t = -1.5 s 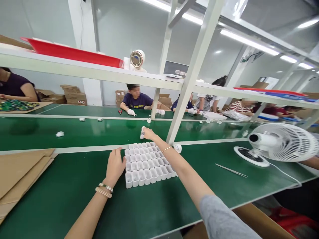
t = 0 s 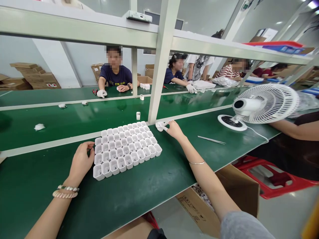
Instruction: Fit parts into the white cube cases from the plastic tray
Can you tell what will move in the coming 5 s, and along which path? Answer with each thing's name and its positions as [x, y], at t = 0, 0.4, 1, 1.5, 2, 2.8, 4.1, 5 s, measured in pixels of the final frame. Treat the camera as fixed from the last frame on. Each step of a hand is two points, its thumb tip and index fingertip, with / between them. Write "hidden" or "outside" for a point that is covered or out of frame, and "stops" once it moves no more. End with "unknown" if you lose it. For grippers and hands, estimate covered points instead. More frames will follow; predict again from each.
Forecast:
white cube case: [98, 141] [98, 141] [96, 142] [93, 144] [80, 141] [82, 143] [87, 140] [97, 148]
small white electronic insert: [39, 127] [39, 127] [39, 127] [39, 127] [39, 127] [39, 127] [114, 116] [127, 139]
left hand: [93, 150]/[93, 144] [91, 147]/[96, 143] [94, 148]/[97, 146] [92, 147]/[94, 148] [86, 143]/[76, 137] [70, 142]/[72, 143] [93, 143]/[86, 135] [102, 150]/[98, 140]
right hand: [164, 127]/[165, 126] [164, 127]/[165, 127] [168, 129]/[167, 129] [168, 129]/[166, 126] [164, 127]/[163, 127] [166, 129]/[165, 130] [87, 122]/[91, 117] [113, 141]/[110, 143]

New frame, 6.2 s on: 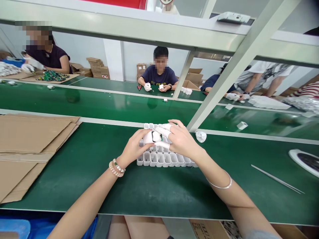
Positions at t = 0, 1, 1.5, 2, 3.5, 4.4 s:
white cube case: [148, 138] [148, 137] [155, 139] [153, 137] [157, 131] [190, 123]
small white electronic insert: [156, 137] [155, 136] [154, 138] [150, 133] hidden hidden
left hand: [154, 144]/[153, 131] [153, 143]/[151, 130] [154, 146]/[152, 131] [153, 145]/[150, 130] [140, 131]/[133, 124] [132, 122]/[128, 118]
right hand: [159, 139]/[156, 136] [157, 146]/[157, 141] [155, 145]/[151, 135] [152, 152]/[147, 135] [209, 132]/[205, 125] [205, 139]/[203, 137]

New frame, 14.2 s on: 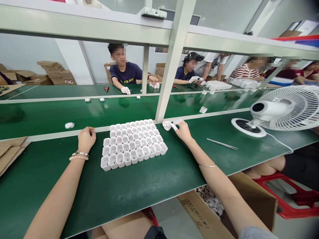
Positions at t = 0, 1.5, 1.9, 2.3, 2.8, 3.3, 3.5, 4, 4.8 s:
white cube case: [107, 142] [107, 142] [107, 142] [107, 142] [107, 142] [106, 142] [106, 142] [102, 143] [94, 140]
left hand: [93, 131]/[95, 130] [103, 144]/[105, 142] [102, 148]/[106, 139] [103, 148]/[108, 142] [103, 148]/[108, 142] [103, 147]/[107, 143] [105, 147]/[107, 144] [104, 146]/[102, 147] [97, 144]/[94, 135]
right hand: [172, 124]/[172, 125] [172, 125]/[172, 126] [171, 125]/[173, 126] [172, 124]/[172, 124] [168, 126]/[167, 123] [167, 128]/[168, 124] [168, 127]/[169, 123] [135, 117]/[132, 114] [126, 120]/[126, 116]

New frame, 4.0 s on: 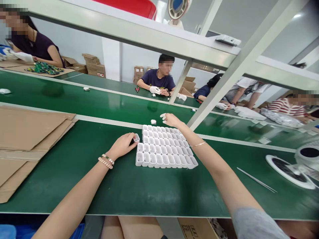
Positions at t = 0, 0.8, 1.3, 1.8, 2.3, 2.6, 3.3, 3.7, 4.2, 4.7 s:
white cube case: [136, 138] [135, 133] [143, 140] [142, 142] [142, 143] [143, 143] [141, 142] [145, 144] [161, 130] [172, 121]
small white electronic insert: [154, 122] [156, 121] [171, 143] [166, 142] [161, 143] [161, 141] [157, 140] [158, 143] hidden hidden
left hand: [138, 142]/[135, 141] [137, 138]/[136, 129] [144, 146]/[148, 133] [146, 148]/[150, 133] [146, 149]/[151, 136] [146, 148]/[150, 136] [147, 148]/[148, 134] [149, 150]/[150, 136] [136, 138]/[134, 127] [129, 134]/[130, 129]
right hand: [165, 123]/[163, 119] [158, 124]/[157, 120] [156, 143]/[155, 133] [155, 146]/[152, 133] [154, 147]/[150, 134] [154, 146]/[151, 132] [148, 154]/[146, 138] [150, 147]/[150, 142] unknown

